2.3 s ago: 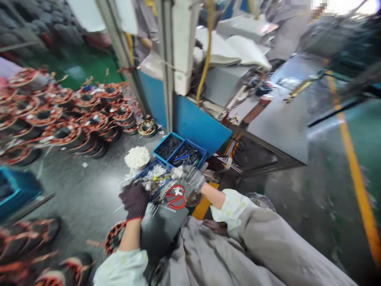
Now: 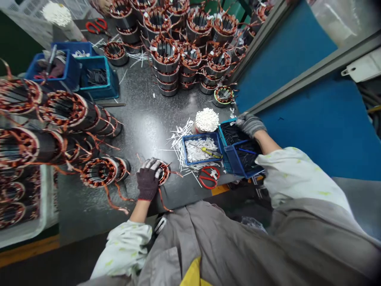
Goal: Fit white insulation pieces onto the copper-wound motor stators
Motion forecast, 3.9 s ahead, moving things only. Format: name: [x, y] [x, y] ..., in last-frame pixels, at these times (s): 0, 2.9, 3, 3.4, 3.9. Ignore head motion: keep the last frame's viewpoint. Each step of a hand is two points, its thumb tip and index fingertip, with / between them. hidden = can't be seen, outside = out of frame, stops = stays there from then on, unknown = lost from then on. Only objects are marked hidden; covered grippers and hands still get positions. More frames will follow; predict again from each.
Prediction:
copper-wound stator: [159, 172] [90, 142] [86, 141] [86, 136] [86, 136]
stack of copper-wound stators: [166, 64] [166, 64] [166, 64] [165, 65] [157, 76]
left hand: [159, 169]/[159, 161] [103, 152]/[102, 141] [101, 153]/[98, 140] [168, 77]/[164, 56] [174, 75]/[162, 69]
right hand: [237, 121]/[238, 121] [122, 158]/[116, 155] [138, 162]/[136, 153] [165, 170]/[159, 161] [162, 173]/[157, 162]

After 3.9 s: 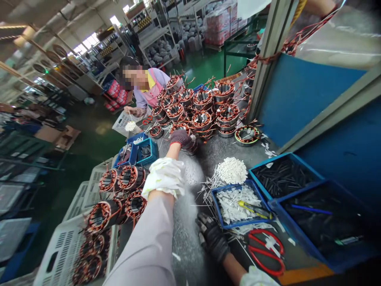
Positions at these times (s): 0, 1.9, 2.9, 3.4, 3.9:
stack of copper-wound stators: [185, 138] [177, 220] [176, 218] [177, 220] [179, 219]
yellow-handled screwdriver: [251, 208] [231, 268] [231, 263] [230, 260] hidden
left hand: [195, 137]/[186, 136] [172, 234]/[172, 237] [169, 229]/[169, 232] [172, 235]/[171, 233] [187, 244]/[181, 228]
right hand: [202, 234]/[195, 219] [237, 284]/[218, 262] [237, 277]/[223, 258] [230, 269]/[219, 252] unknown

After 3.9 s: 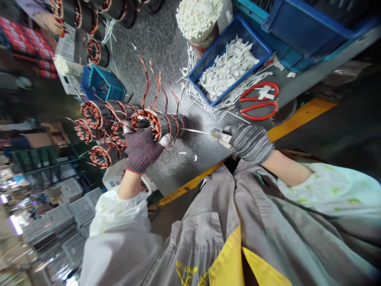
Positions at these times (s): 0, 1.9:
left hand: [166, 136]/[160, 131] [166, 124]/[156, 128]

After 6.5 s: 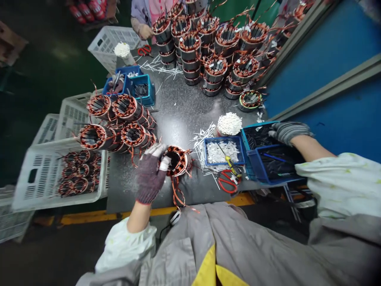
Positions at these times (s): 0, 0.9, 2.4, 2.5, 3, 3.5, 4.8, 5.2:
black insulation sleeve: hidden [193, 149] [192, 151] [192, 151] [181, 152] stops
black insulation sleeve: hidden hidden hidden hidden hidden [198, 151] hidden [185, 153]
left hand: [166, 159]/[166, 146] [176, 153]/[177, 145] [177, 152]/[178, 144] [176, 153]/[177, 144] [176, 151]/[178, 143] [176, 151]/[178, 143] [168, 159]/[167, 150] [165, 159]/[165, 150]
right hand: [267, 132]/[272, 131] [203, 147]/[200, 146] [197, 148]/[191, 147] [193, 149]/[188, 148] [201, 150]/[199, 149] [201, 150]/[196, 149] unknown

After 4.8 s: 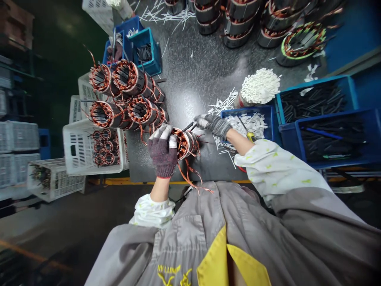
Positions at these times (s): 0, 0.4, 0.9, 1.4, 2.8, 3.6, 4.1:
stack of copper-wound stators: [183, 144] [183, 143] [184, 142] [180, 142] [175, 144] [168, 151] [168, 148]
thin white insulation strip: hidden [212, 118] [205, 130] [203, 137] hidden hidden hidden
left hand: [174, 136]/[173, 125] [171, 136]/[171, 125] [171, 135]/[171, 125] [170, 134]/[171, 124] [171, 132]/[170, 128] [172, 153]/[171, 141] [151, 146]/[148, 136]

